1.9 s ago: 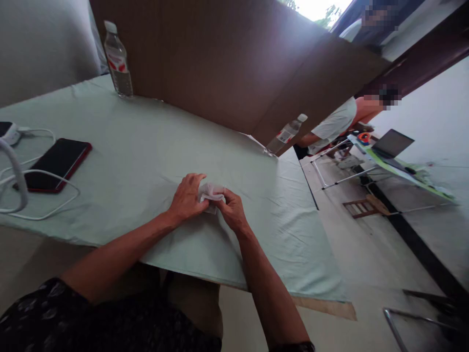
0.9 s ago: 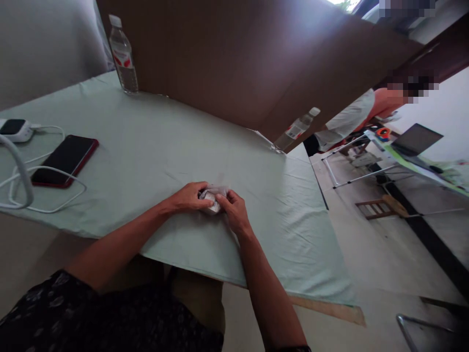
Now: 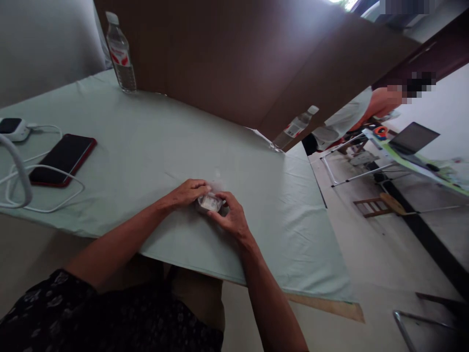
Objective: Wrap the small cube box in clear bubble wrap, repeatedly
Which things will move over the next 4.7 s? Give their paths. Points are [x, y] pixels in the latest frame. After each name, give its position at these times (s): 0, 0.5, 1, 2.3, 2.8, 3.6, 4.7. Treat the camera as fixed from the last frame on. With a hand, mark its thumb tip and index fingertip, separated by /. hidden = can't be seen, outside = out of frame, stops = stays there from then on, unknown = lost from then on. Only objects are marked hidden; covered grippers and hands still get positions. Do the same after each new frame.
small cream cube box with red print: [210, 204] [205, 206] [206, 206] [209, 202] [205, 196] [208, 195] [206, 191]
clear bubble wrap sheet: [211, 200] [207, 202] [208, 202] [209, 200] [205, 195] [209, 192] [206, 190]
left hand: [212, 189]/[209, 195] [208, 186]/[205, 189] [210, 192]/[211, 186] [208, 196]/[212, 177] [208, 188]/[210, 176] [198, 202]/[208, 175] [199, 196]/[208, 172]
right hand: [208, 212]/[212, 197] [208, 209]/[210, 200] [207, 204]/[221, 183] [216, 180]/[218, 174] [211, 189]/[208, 186] [204, 209]/[214, 175] [206, 200]/[211, 180]

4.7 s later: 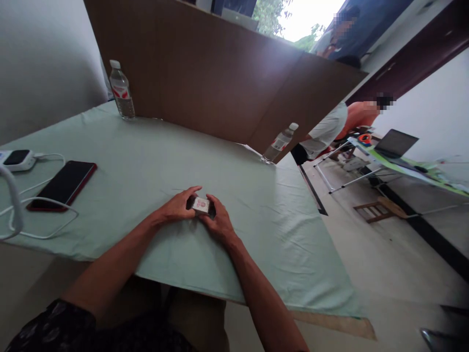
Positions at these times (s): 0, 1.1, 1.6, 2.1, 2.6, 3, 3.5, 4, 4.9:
small cream cube box with red print: [201, 206] [200, 203] [197, 202] [197, 202] [198, 203] [202, 204] [203, 217] stops
clear bubble wrap sheet: [201, 205] [202, 204] [199, 204] [202, 203] [207, 196] [208, 198] [205, 206] stops
left hand: [194, 212]/[202, 188] [193, 211]/[202, 186] [193, 212]/[202, 186] [195, 212]/[204, 186] [199, 210]/[203, 182] [200, 206]/[203, 190] [199, 203]/[199, 207] [196, 202]/[201, 202] [195, 201]/[201, 199]
right hand: [201, 216]/[204, 196] [200, 215]/[206, 194] [205, 205]/[203, 202] [207, 193]/[204, 196] [213, 167]/[210, 170] [226, 179]/[222, 183] [219, 202]/[217, 201] stops

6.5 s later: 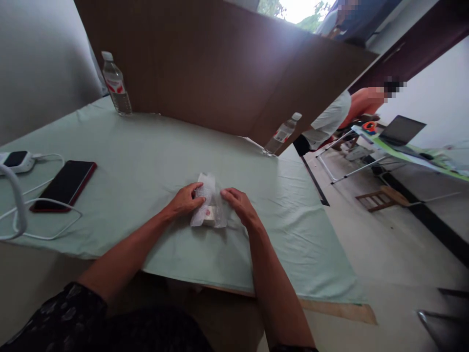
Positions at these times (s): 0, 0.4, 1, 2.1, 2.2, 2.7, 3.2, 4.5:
small cream cube box with red print: [210, 215] [210, 215] [210, 215] [210, 215] [202, 200] [252, 194] stops
clear bubble wrap sheet: [210, 202] [210, 202] [207, 186] [201, 206] stops
left hand: [204, 197]/[203, 184] [205, 204]/[203, 195] [177, 185]/[178, 187] [193, 203]/[196, 193] [196, 211]/[201, 189] [199, 219]/[203, 190] [199, 224]/[200, 191] [187, 209]/[197, 187]
right hand: [218, 190]/[217, 195] [219, 192]/[217, 196] [230, 187]/[229, 194] [213, 200]/[212, 201] [207, 206]/[208, 191] [248, 194]/[257, 185] [213, 221]/[214, 192] [245, 194]/[261, 180]

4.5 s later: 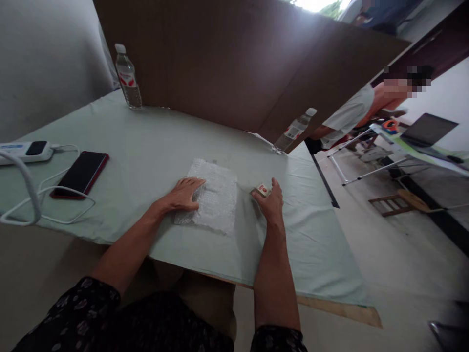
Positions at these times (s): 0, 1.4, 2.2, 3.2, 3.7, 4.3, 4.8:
small cream cube box with red print: [261, 193] [210, 194] [211, 195] [212, 193] [211, 196] [212, 198] [208, 198]
clear bubble wrap sheet: [209, 198] [209, 198] [209, 198] [213, 181] stops
left hand: [195, 203]/[205, 181] [197, 205]/[205, 182] [196, 191]/[204, 176] [209, 193]/[206, 193] stops
right hand: [253, 191]/[270, 177] [213, 202]/[209, 186] [220, 200]/[218, 183] [216, 190]/[216, 193] [214, 190]/[214, 193] [218, 190]/[218, 189] [210, 201]/[207, 197]

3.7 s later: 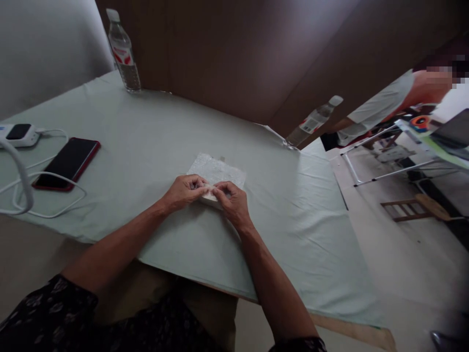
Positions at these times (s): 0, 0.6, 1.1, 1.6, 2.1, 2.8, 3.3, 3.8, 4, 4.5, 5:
small cream cube box with red print: [210, 195] [211, 197] [207, 197] hidden hidden hidden hidden [215, 198] [218, 199] hidden hidden
clear bubble wrap sheet: [215, 179] [214, 182] [214, 181] [214, 181] [211, 180] [216, 179] [221, 182] [225, 190] [226, 191] [223, 187] [216, 182]
left hand: [210, 189]/[201, 195] [209, 190]/[204, 192] [208, 190]/[204, 192] [204, 188]/[203, 190] [192, 186]/[183, 174] [193, 186]/[189, 187] [204, 195]/[210, 199] [209, 196]/[211, 198] [212, 198]/[215, 193] stops
right hand: [214, 189]/[214, 192] [218, 188]/[218, 187] [209, 200]/[205, 196] [207, 202]/[204, 193] [206, 198]/[203, 194] [204, 197]/[203, 195] [210, 202]/[210, 182] [235, 207]/[247, 197] [228, 199]/[243, 189] [226, 195]/[239, 181] [216, 194]/[225, 180]

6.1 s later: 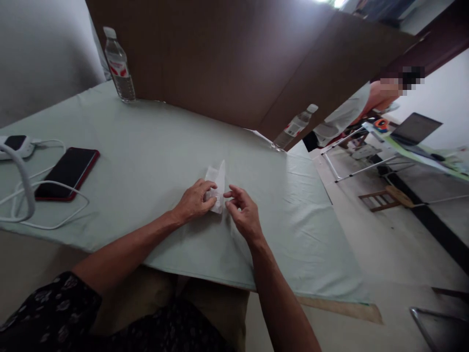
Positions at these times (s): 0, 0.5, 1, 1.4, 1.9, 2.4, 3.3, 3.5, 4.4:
clear bubble wrap sheet: [215, 187] [213, 185] [215, 183] [217, 187] [211, 203] [213, 195] [214, 197] [213, 196] [211, 200]
left hand: [212, 198]/[216, 189] [211, 199]/[220, 185] [212, 199]/[217, 193] [211, 197]/[209, 182] [206, 202]/[208, 197] [212, 202]/[216, 193] [215, 204]/[219, 188] [214, 203]/[219, 189] [212, 196]/[215, 188]
right hand: [226, 201]/[226, 186] [214, 180]/[217, 177] [216, 177]/[216, 176] [216, 183]/[214, 181] [212, 216]/[209, 197] [221, 187]/[219, 193] [221, 191]/[221, 183] [222, 191]/[222, 179] [214, 177]/[215, 170]

